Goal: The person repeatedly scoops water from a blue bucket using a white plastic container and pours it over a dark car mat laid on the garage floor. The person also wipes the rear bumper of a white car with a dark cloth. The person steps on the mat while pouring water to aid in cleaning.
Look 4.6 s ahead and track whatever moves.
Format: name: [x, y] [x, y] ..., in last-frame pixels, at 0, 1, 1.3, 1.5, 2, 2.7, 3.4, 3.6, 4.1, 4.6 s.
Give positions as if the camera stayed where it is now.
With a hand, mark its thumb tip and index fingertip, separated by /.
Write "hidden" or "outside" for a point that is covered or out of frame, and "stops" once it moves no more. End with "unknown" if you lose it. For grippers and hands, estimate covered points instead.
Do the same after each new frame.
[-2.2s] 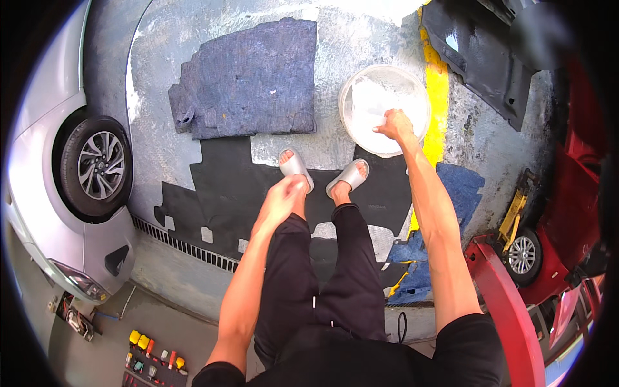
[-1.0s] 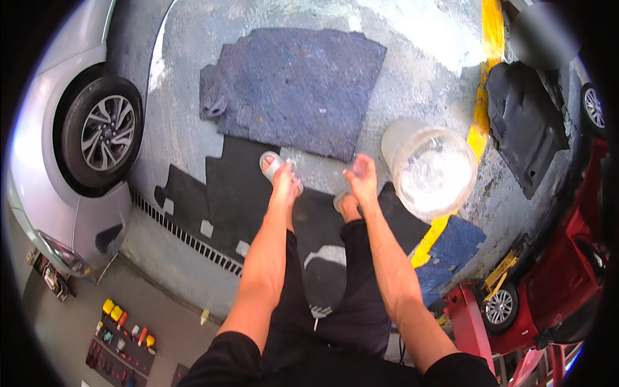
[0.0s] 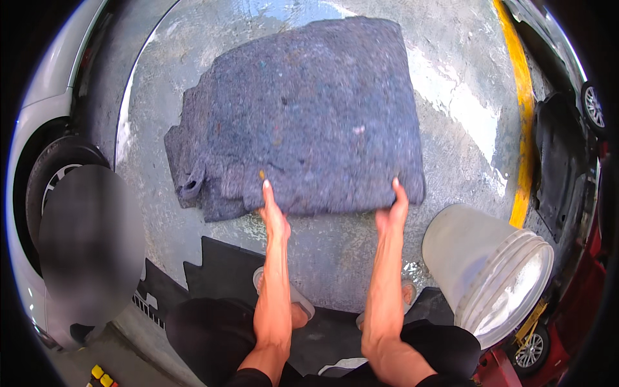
folded blue-gray felt car mat: [305, 121] [292, 94] stops
white plastic scoop container: [497, 290] [497, 290] [479, 283] [509, 303] [560, 299] [572, 137] [549, 49] hidden [501, 111] hidden
left hand: [264, 184]/[265, 181] [473, 323]/[482, 302] [471, 328]/[480, 305] [482, 320]/[485, 295] [469, 209]/[471, 211] [411, 90]/[406, 106] [422, 89]/[401, 96] [410, 128]/[399, 108] [359, 176]/[356, 172] [271, 153]/[280, 161]
right hand: [395, 183]/[392, 175] [486, 293]/[497, 275] [469, 280]/[468, 269] [483, 297]/[481, 274] [541, 325]/[550, 282] [547, 215]/[553, 159] [529, 160]/[523, 108] [544, 160]/[527, 108] [481, 271]/[472, 236] outside/[288, 367]

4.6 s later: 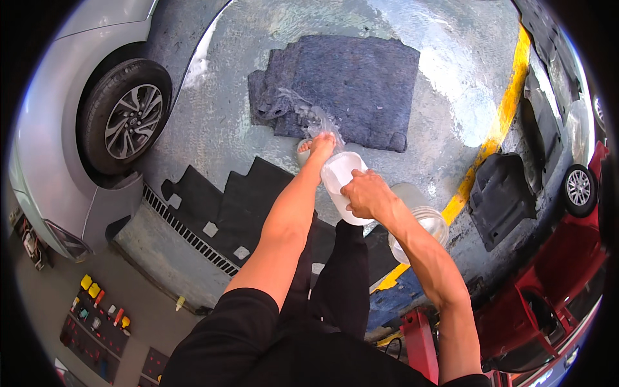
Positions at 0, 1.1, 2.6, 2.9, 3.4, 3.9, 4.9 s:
white plastic scoop container: [348, 186] [405, 212] [413, 225] [425, 240] [432, 220] [441, 195] [398, 230]
left hand: [331, 133]/[333, 136] [349, 119]/[346, 114] [417, 218]/[413, 213] [428, 205]/[423, 202] [418, 154]/[412, 150] [417, 133]/[411, 130] [343, 133]/[337, 129]
right hand: [352, 210]/[350, 197] [436, 221]/[424, 207] [397, 238]/[397, 239] [410, 264]/[410, 264] [422, 246]/[420, 243] [427, 220]/[432, 215] [389, 209]/[390, 198]

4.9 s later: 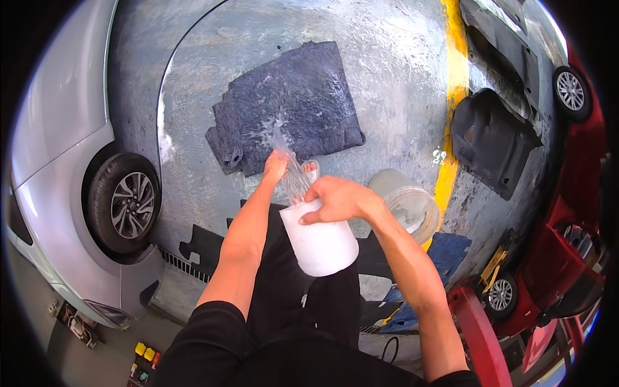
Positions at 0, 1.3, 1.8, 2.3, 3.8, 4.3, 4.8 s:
white plastic scoop container: [320, 237] [389, 231] [390, 245] [390, 224] [375, 232] [393, 195] [386, 204]
left hand: [289, 155]/[285, 154] [214, 165]/[213, 166] [208, 131]/[209, 134] [206, 101]/[208, 107] [182, 111]/[186, 118] [196, 72]/[198, 82] [183, 106]/[186, 115]
right hand: [307, 220]/[313, 207] [394, 241]/[399, 243] [395, 250]/[404, 251] [395, 228]/[402, 233] [374, 232]/[383, 245] [394, 194]/[398, 210] [384, 203]/[388, 217]

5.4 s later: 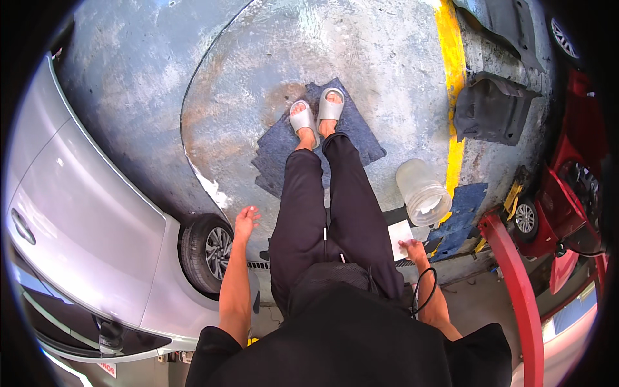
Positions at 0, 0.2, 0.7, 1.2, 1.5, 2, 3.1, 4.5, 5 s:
white plastic scoop container: [399, 240] [399, 240] [413, 238] [420, 238] [421, 243] [431, 244] [455, 232] [427, 243] [423, 242]
left hand: [252, 206]/[254, 206] [250, 210]/[253, 211] [269, 220]/[271, 221] [283, 217]/[283, 217] [289, 227]/[289, 226] [317, 250]/[318, 249] [345, 256]/[347, 254] [308, 263]/[312, 261] [303, 264]/[308, 261]
right hand: [398, 242]/[401, 245] [397, 243]/[399, 247] [414, 239]/[417, 245] [420, 240]/[421, 243] [420, 245]/[421, 248] [428, 251]/[429, 252] [452, 235]/[455, 239] [425, 249]/[428, 250] [420, 248]/[425, 249]

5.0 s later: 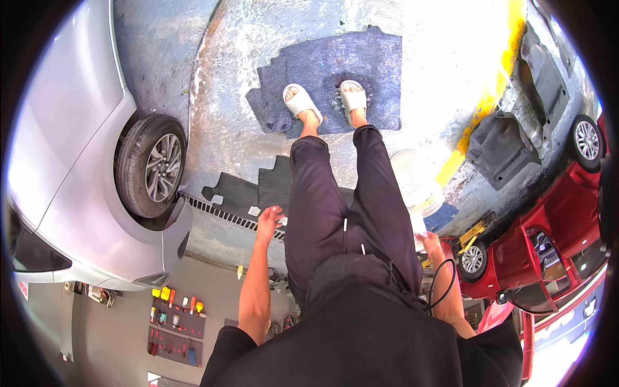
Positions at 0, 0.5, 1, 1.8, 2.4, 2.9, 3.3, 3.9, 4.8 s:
white plastic scoop container: [418, 228] [404, 226] [389, 222] [374, 226] [364, 216] [355, 232] [347, 230] [355, 240] [422, 204]
left hand: [275, 205]/[278, 206] [242, 201]/[248, 201] [237, 197]/[244, 198] [218, 183]/[226, 184] [224, 205]/[231, 205] [224, 211]/[231, 211] [217, 200]/[222, 200] [211, 178]/[214, 176] [317, 133]/[305, 139]
right hand: [414, 233]/[416, 237] [394, 231]/[391, 230] [386, 227]/[391, 232] [373, 224]/[375, 227] [365, 220]/[370, 226] [355, 238]/[356, 239] [344, 238]/[346, 239] [355, 245]/[361, 249] [398, 175]/[409, 170]

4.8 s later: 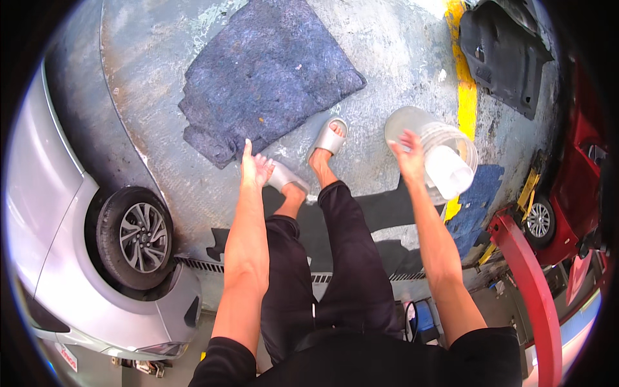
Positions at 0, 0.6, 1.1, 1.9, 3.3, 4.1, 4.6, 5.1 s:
folded blue-gray felt car mat: [268, 79] [273, 86] [270, 90] [275, 95] stops
white plastic scoop container: [449, 171] [449, 171] [449, 171] hidden [416, 152] [440, 173] [412, 191] [333, 197]
left hand: [247, 139]/[252, 154] [258, 130]/[267, 130] [238, 146]/[242, 140] [199, 78]/[203, 77] [395, 117]/[408, 122] [404, 129]/[401, 132] [371, 105]/[372, 103] [288, 129]/[283, 123]
right hand: [392, 144]/[405, 131] [345, 75]/[350, 77] [343, 105]/[344, 99] [374, 22]/[381, 17] [422, 154]/[419, 156] [437, 202]/[434, 196] [429, 224]/[426, 223] [358, 221]/[356, 220]

